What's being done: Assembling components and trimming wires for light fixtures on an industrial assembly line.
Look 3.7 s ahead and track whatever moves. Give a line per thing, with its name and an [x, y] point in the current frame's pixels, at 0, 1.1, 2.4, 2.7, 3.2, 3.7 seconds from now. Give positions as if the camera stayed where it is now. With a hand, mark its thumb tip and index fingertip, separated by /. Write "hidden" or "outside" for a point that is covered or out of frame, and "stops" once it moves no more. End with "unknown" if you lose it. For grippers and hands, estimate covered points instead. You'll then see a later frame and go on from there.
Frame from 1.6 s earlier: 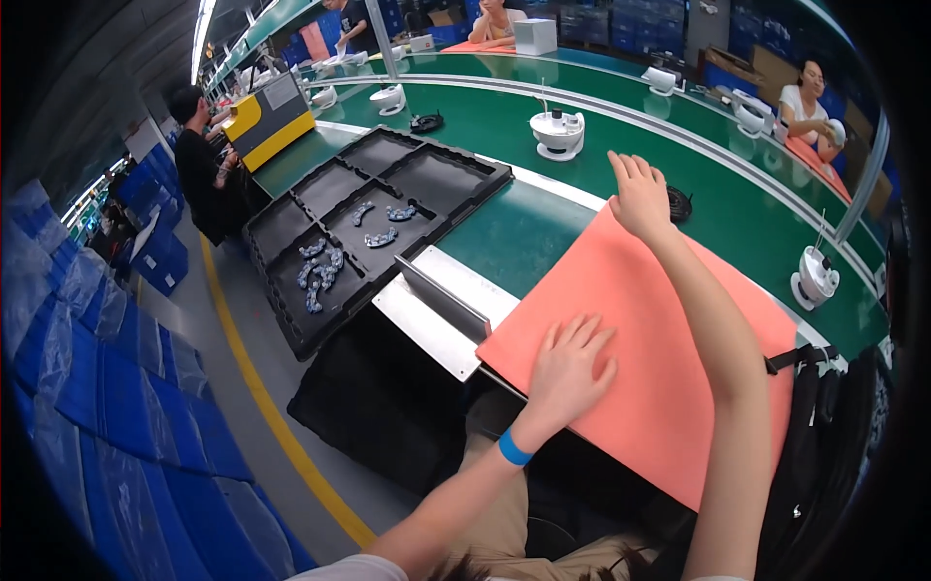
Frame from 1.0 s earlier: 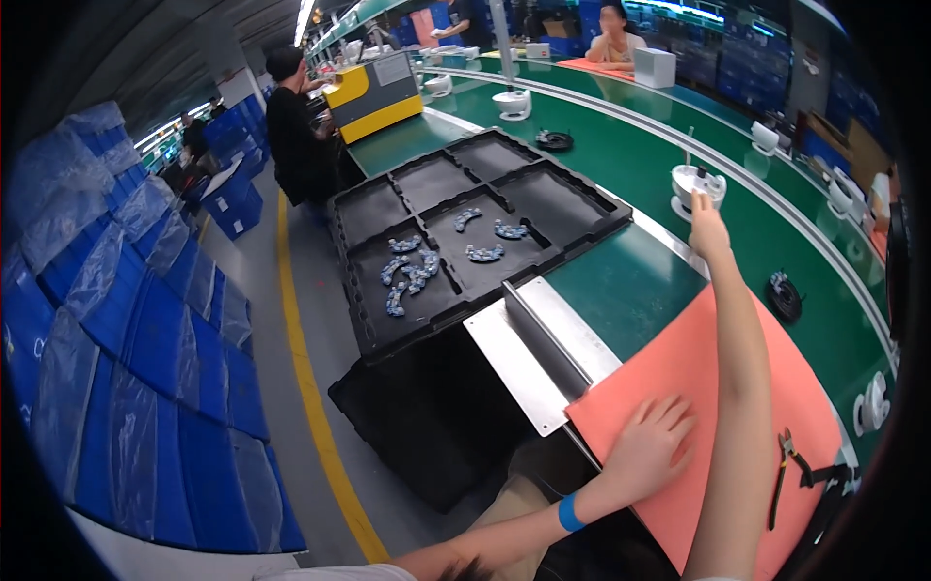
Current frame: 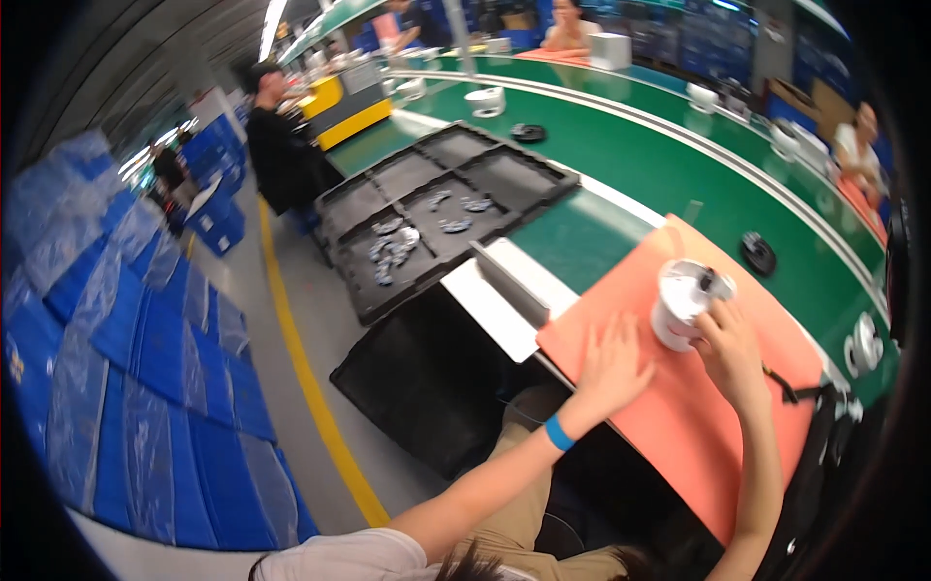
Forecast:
black and yellow cutting pliers: [774, 378] [756, 363] [711, 269] [715, 269] [709, 270] [707, 272]
left hand: [651, 363]/[632, 311] [639, 353]/[630, 304] [645, 289]/[651, 278] [656, 280]/[660, 272] [666, 252]/[667, 246] [651, 246]/[651, 243]
right hand: [703, 343]/[704, 329] [764, 408]/[780, 395] [746, 292]/[745, 248] [756, 292]/[750, 247] [747, 297]/[745, 248] [738, 294]/[742, 252]

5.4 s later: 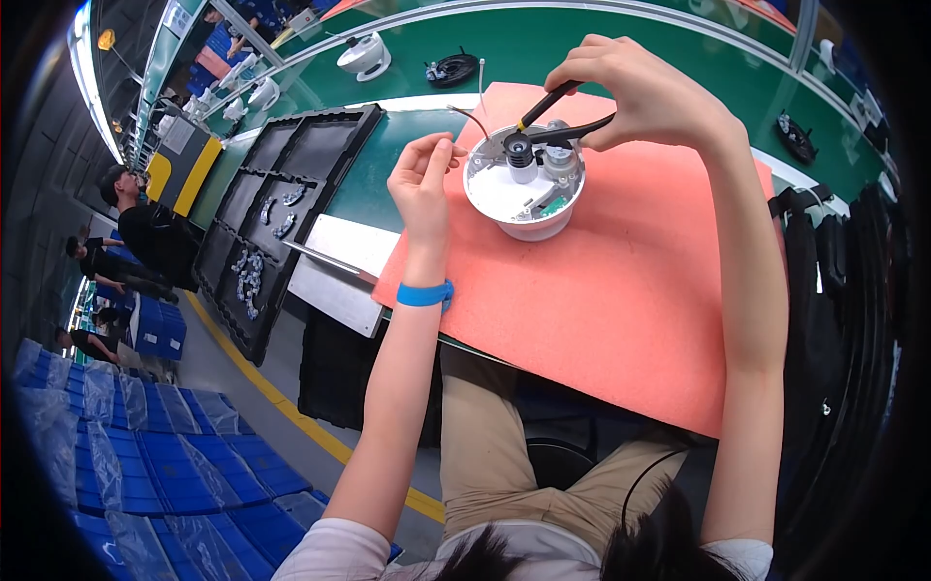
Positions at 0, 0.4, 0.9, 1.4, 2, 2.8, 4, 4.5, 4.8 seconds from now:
white round fixture housing with wires: [525, 182] [525, 182] [525, 182] [525, 182] [562, 98] [693, 69] [831, 117] stops
black and yellow cutting pliers: [528, 132] [532, 134] [543, 85] [621, 156] stops
left hand: [443, 141]/[449, 135] [443, 142]/[448, 136] [427, 141]/[434, 137] [452, 155]/[461, 155] [446, 154]/[456, 154] [454, 156]/[460, 157] [485, 162]/[489, 166] [564, 408]/[564, 408] [559, 363]/[568, 357]
right hand: [589, 138]/[563, 90] [596, 135]/[579, 98] [613, 110]/[598, 70] [585, 122]/[596, 118] [608, 91]/[605, 101] [703, 69]/[722, 87] [619, 181]/[644, 135] [618, 182]/[640, 135] [611, 185]/[632, 136]

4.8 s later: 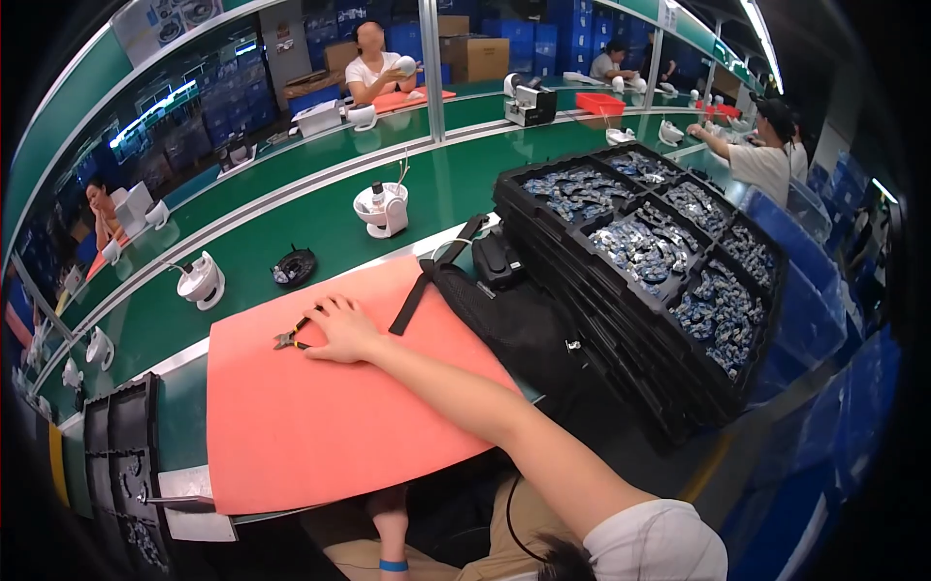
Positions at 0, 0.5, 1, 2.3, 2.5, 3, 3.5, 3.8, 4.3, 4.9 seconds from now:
white round fixture housing with wires: [201, 280] [201, 280] [201, 280] [282, 404] stops
black and yellow cutting pliers: [297, 338] [297, 338] [297, 338] [301, 268] [275, 323] [306, 341] [298, 359] [298, 359] [294, 349] [323, 324]
left hand: [391, 490]/[395, 481] [397, 496]/[385, 494] [302, 446]/[298, 442] [283, 441]/[270, 434] [271, 433]/[256, 415] [267, 379]/[269, 373] [268, 373]/[270, 367] [268, 374]/[268, 367] [241, 368]/[241, 361] [428, 531]/[424, 529]
right hand: [311, 356]/[308, 311] [323, 345]/[320, 304] [331, 351]/[332, 304] [322, 291]/[322, 263] [318, 326]/[298, 285] [354, 333]/[331, 301] [339, 351]/[317, 322] [338, 353]/[321, 326] [331, 352]/[320, 323] [346, 333]/[344, 302]

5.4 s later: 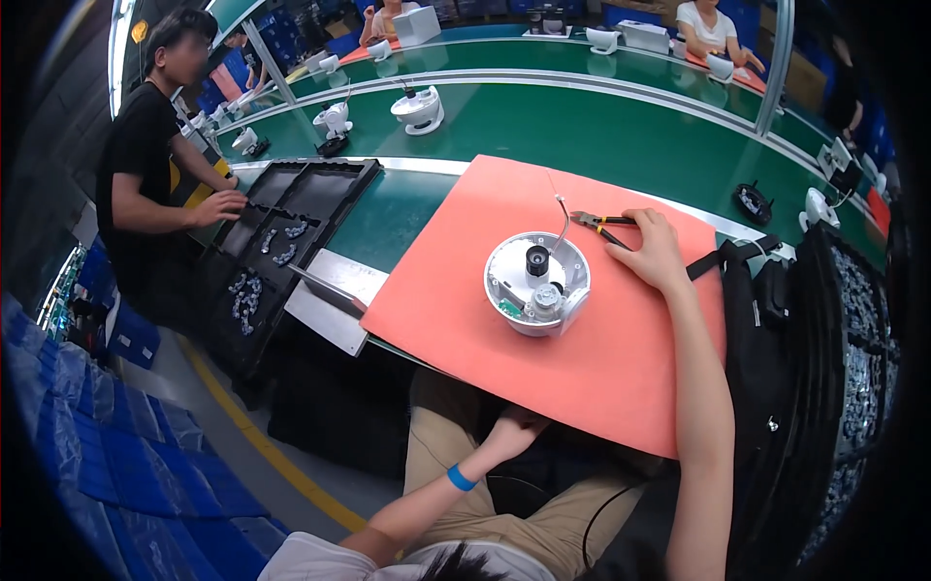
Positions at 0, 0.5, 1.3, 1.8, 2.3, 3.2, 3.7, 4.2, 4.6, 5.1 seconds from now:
white round fixture housing with wires: [537, 283] [537, 283] [531, 277] [614, 140] [644, 149] [661, 162] stops
white round fixture housing with wires: [417, 109] [417, 109] [417, 109] [417, 109] [417, 109] [475, 102] [462, 193] [516, 251] [521, 253] [507, 246]
left hand: [549, 420]/[548, 400] [446, 328]/[461, 332] [516, 221]/[517, 224] [520, 223]/[520, 226] [512, 228]/[512, 224] [518, 230]/[517, 228] [431, 190]/[442, 200] [493, 212]/[514, 220] [493, 215]/[509, 223] [486, 268]/[494, 243]
right hand: [613, 247]/[628, 217] [614, 242]/[629, 216] [585, 250]/[578, 261] [674, 156]/[658, 169] [677, 154]/[680, 174] [518, 130]/[519, 120] [553, 241]/[555, 226] [613, 219]/[625, 188] [624, 278]/[638, 226] [624, 247]/[643, 239]

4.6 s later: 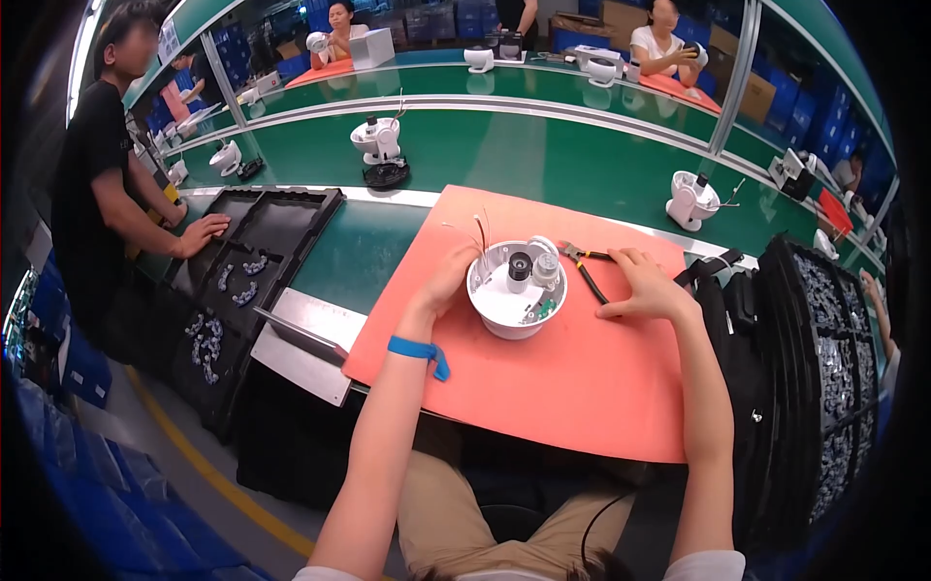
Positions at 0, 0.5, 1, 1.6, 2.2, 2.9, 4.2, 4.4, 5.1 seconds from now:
black and yellow cutting pliers: [582, 257] [588, 255] [602, 223] [533, 242] [528, 242] [523, 244] [525, 246] [525, 246] [539, 223]
left hand: [475, 248]/[491, 256] [479, 304]/[485, 279] [487, 249]/[488, 246] [485, 245]/[487, 242] [487, 245]/[488, 242] [487, 245]/[488, 241] [487, 246]/[489, 242] [488, 247]/[490, 243] [464, 228]/[466, 222]
right hand: [606, 303]/[615, 252] [603, 273]/[618, 265] [617, 246]/[624, 229] [570, 253]/[559, 216] [566, 253]/[557, 217] [562, 253]/[554, 219] [564, 254]/[561, 225] [561, 255]/[556, 222] [582, 240]/[582, 211]

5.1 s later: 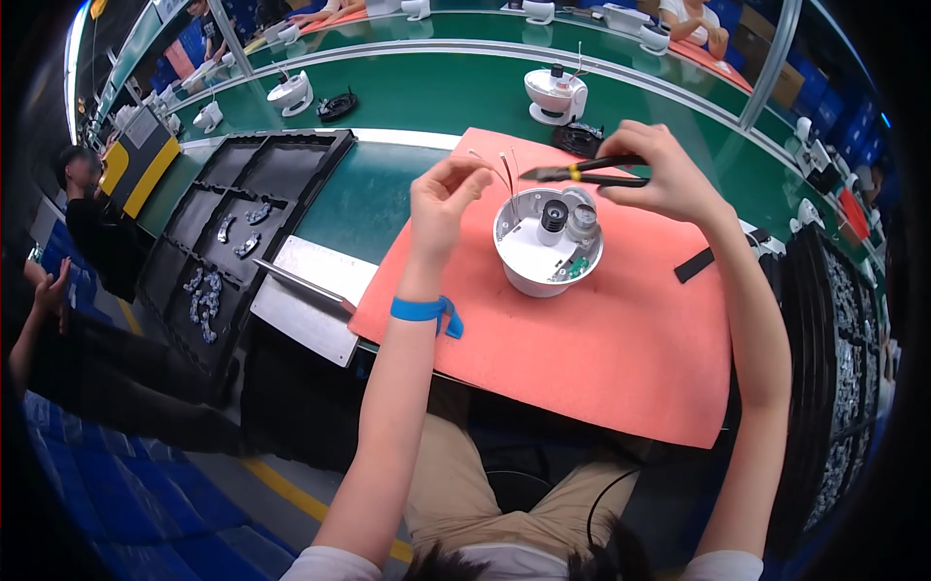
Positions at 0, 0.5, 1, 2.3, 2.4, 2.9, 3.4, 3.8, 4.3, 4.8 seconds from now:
white round fixture housing with wires: [548, 241] [548, 241] [542, 169] [586, 95] stops
white round fixture housing with wires: [556, 94] [556, 94] [556, 94] [636, 68] [622, 85] [534, 246] stops
black and yellow cutting pliers: [576, 173] [641, 286] [645, 289] [645, 289] [645, 289] [645, 289] [640, 282] [649, 232] [570, 184] [567, 194]
left hand: [487, 173]/[490, 168] [483, 205]/[479, 204] [482, 209]/[476, 206] [485, 211]/[481, 210] [479, 204]/[480, 207] [470, 180]/[482, 186] [497, 220]/[475, 208] [494, 205]/[468, 229] [496, 182]/[488, 203] [500, 183]/[493, 201]
right hand: [617, 197]/[618, 166] [648, 298]/[648, 248] [563, 211]/[571, 195] [646, 103]/[646, 94] [640, 129]/[639, 119] [586, 297]/[586, 247] [659, 311]/[656, 254] [657, 257]/[665, 234] [596, 208]/[598, 161] [591, 214]/[591, 170]

